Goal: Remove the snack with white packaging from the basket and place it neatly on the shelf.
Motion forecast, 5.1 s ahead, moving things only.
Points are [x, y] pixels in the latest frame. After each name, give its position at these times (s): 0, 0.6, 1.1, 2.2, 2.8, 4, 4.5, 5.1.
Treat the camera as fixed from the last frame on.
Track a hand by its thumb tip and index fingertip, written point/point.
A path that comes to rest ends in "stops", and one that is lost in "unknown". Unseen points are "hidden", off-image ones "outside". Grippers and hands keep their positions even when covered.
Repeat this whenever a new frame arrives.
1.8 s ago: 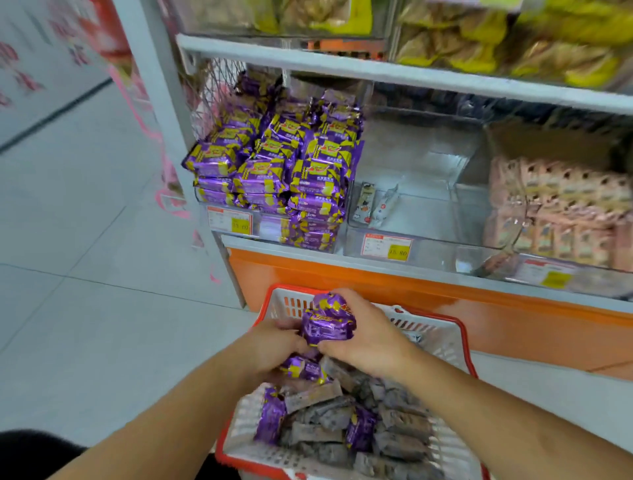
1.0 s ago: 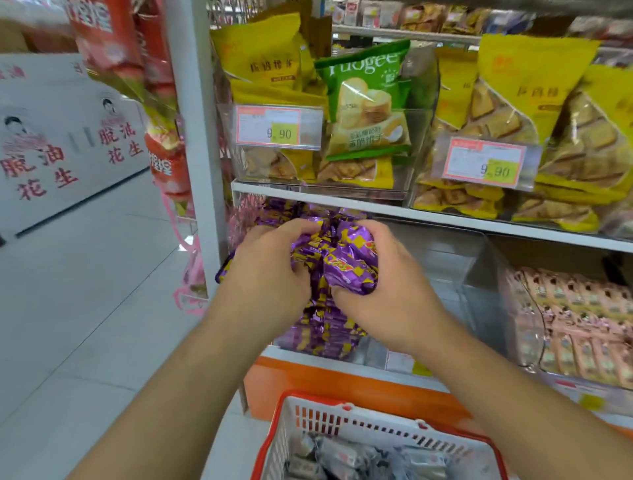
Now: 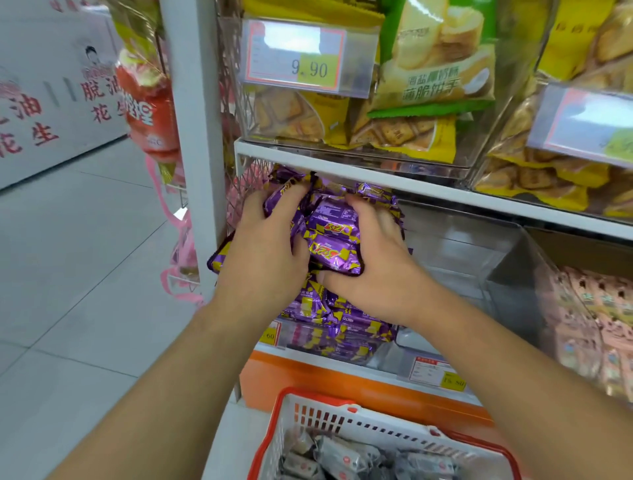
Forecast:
purple and yellow snack packet: [334, 206] [338, 203] [335, 204] [368, 197] [359, 201] [340, 181] [331, 174] [329, 179]
left hand: [295, 236]/[303, 179] [300, 233]/[306, 186] [299, 231]/[313, 200] [298, 230]/[310, 199] [296, 235]/[319, 203] [297, 245]/[322, 229] stops
right hand: [316, 276]/[348, 195] [355, 238]/[350, 195] [361, 243]/[333, 194] [395, 198]/[384, 189] [354, 214]/[360, 186] [328, 188]/[341, 172] [325, 177]/[340, 168] [332, 163]/[343, 173]

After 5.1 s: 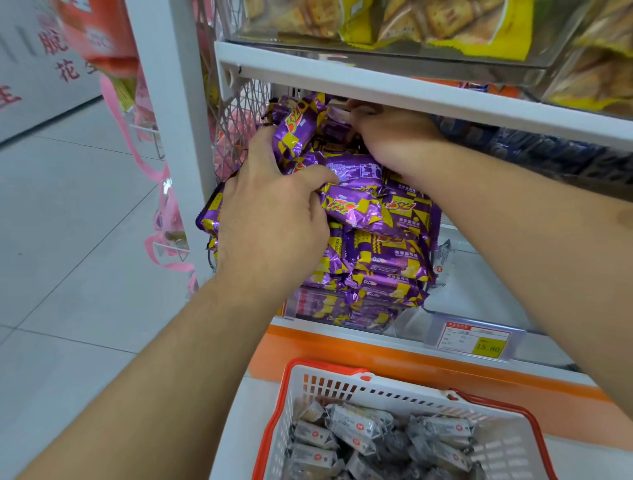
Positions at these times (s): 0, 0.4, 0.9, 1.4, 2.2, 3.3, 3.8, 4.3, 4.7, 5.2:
purple and yellow snack packet: [353, 169] [357, 169] [416, 141] [428, 154] [399, 131] [397, 129] [404, 127] [404, 127] [404, 127] hidden
purple and yellow snack packet: [351, 206] [351, 206] [351, 206] [351, 206] [351, 206] [351, 206] [351, 206] [351, 206] [401, 163] [409, 159]
purple and yellow snack packet: [297, 130] [292, 130] [290, 129] stops
left hand: [304, 189]/[331, 175] [305, 189]/[331, 172] [305, 187]/[329, 158] [304, 185]/[328, 159] [304, 187]/[328, 160] [303, 185]/[327, 159] [304, 186]/[329, 159] [306, 186]/[328, 159] [309, 178]/[324, 152] [309, 179]/[324, 155]
right hand: [342, 96]/[352, 113] [360, 198]/[353, 158] [420, 124]/[409, 132] [419, 160]/[415, 134] [403, 124]/[405, 134] [393, 141]/[398, 126] [410, 138]/[411, 144] [408, 166]/[397, 149] [399, 164]/[401, 124] [399, 184]/[412, 135]

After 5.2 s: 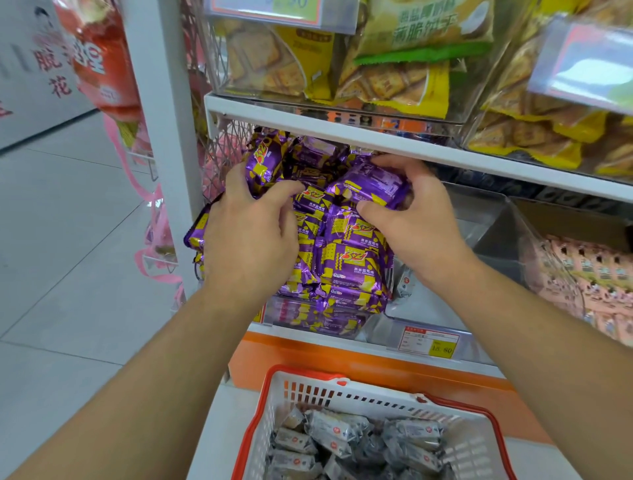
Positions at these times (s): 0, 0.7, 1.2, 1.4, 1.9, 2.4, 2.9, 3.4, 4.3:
purple and yellow snack packet: [372, 185] [355, 205] [362, 197] [370, 174] [361, 171] hidden hidden hidden hidden
purple and yellow snack packet: [264, 161] [263, 163] [264, 161] [265, 160] [263, 161] [304, 182] [344, 184] [327, 191] [324, 204]
left hand: [284, 202]/[298, 181] [285, 201]/[296, 181] [285, 202]/[298, 184] [283, 204]/[299, 183] [283, 200]/[299, 180] [285, 219]/[317, 209] [283, 208]/[300, 200] [283, 205]/[291, 195] [281, 203]/[292, 196]
right hand: [362, 207]/[372, 166] [347, 235]/[340, 169] [360, 214]/[362, 177] [363, 179]/[376, 158] [366, 183]/[371, 168] [306, 197]/[308, 150] [335, 200]/[355, 166] [317, 212]/[323, 172] [341, 192]/[322, 173]

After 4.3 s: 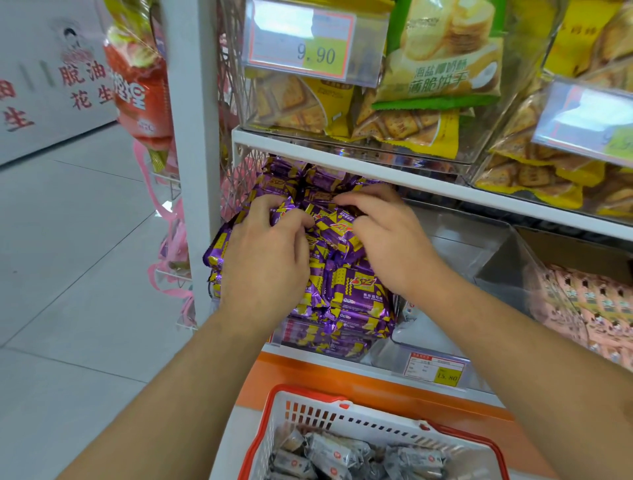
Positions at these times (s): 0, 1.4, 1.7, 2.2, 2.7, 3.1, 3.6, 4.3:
purple and yellow snack packet: [335, 230] [327, 187] [321, 186] hidden hidden hidden hidden hidden
purple and yellow snack packet: [284, 211] [272, 206] [274, 205] [289, 212] [302, 217] [326, 217] [315, 221] [312, 222]
left hand: [295, 227]/[305, 220] [293, 220]/[290, 205] [293, 221]/[291, 205] [294, 221]/[276, 171] [308, 242]/[282, 178] [318, 242]/[289, 199] [301, 234]/[286, 200] [290, 231]/[290, 196]
right hand: [353, 219]/[335, 199] [321, 195]/[346, 171] [315, 199]/[335, 185] [320, 233]/[297, 181] [290, 222]/[300, 196] [334, 249]/[328, 195] [312, 239]/[316, 190] [331, 243]/[304, 184]

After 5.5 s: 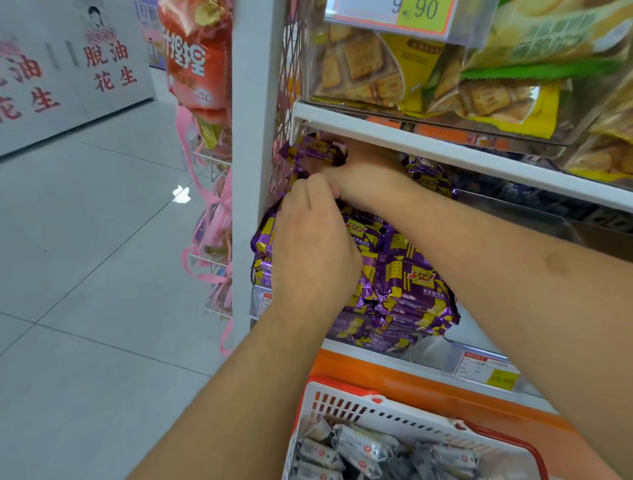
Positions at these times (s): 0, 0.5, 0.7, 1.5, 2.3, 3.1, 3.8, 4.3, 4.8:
left hand: [327, 232]/[334, 200] [328, 232]/[334, 204] [326, 231]/[334, 203] [333, 212]/[353, 200] [389, 355]/[398, 293] outside outside outside outside
right hand: [296, 163]/[315, 154] [307, 169]/[321, 138] [311, 169]/[321, 137] [384, 301]/[378, 271] [500, 446]/[473, 356] outside outside outside outside

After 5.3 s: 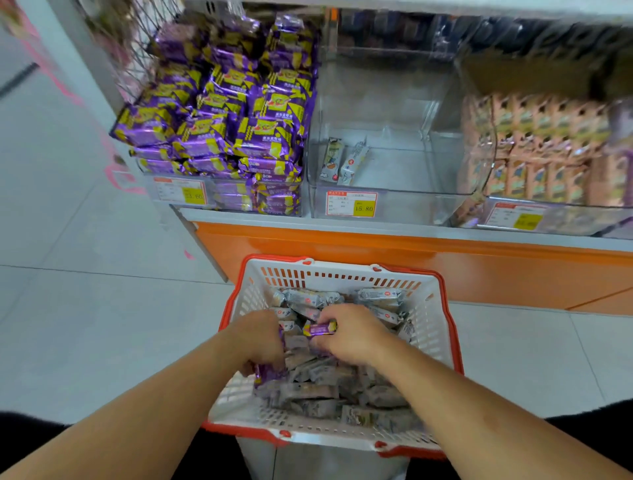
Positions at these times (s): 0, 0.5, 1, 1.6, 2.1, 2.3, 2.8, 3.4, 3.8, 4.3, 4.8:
purple and yellow snack packet: [320, 328] [325, 244] [336, 183] [297, 175] [277, 62] [280, 64] [244, 37] [244, 37] hidden hidden hidden
purple and yellow snack packet: [267, 370] [262, 299] [244, 253] [219, 204] [116, 82] [88, 56] [108, 61] outside [107, 11] outside [149, 46]
purple and yellow snack packet: [277, 342] [270, 251] [257, 212] [240, 170] [170, 84] [168, 76] [167, 74] [164, 102] [136, 76] [154, 71] [151, 75]
left hand: [276, 366]/[268, 352] [279, 295]/[288, 244] [271, 258]/[284, 223] [252, 214]/[276, 181] [206, 117]/[216, 106] [209, 101]/[212, 90] [210, 85]/[213, 98] [145, 6]/[215, 84] [175, 59]/[192, 83] [201, 66]/[212, 83] [191, 80]/[204, 95]
right hand: [311, 340]/[315, 326] [314, 267]/[316, 229] [325, 192]/[338, 166] [303, 206]/[307, 166] [283, 81]/[291, 46] [285, 81]/[288, 46] [263, 74]/[248, 64] [246, 101]/[240, 59] [241, 117]/[218, 54] [211, 79]/[235, 50] [257, 129]/[188, 39]

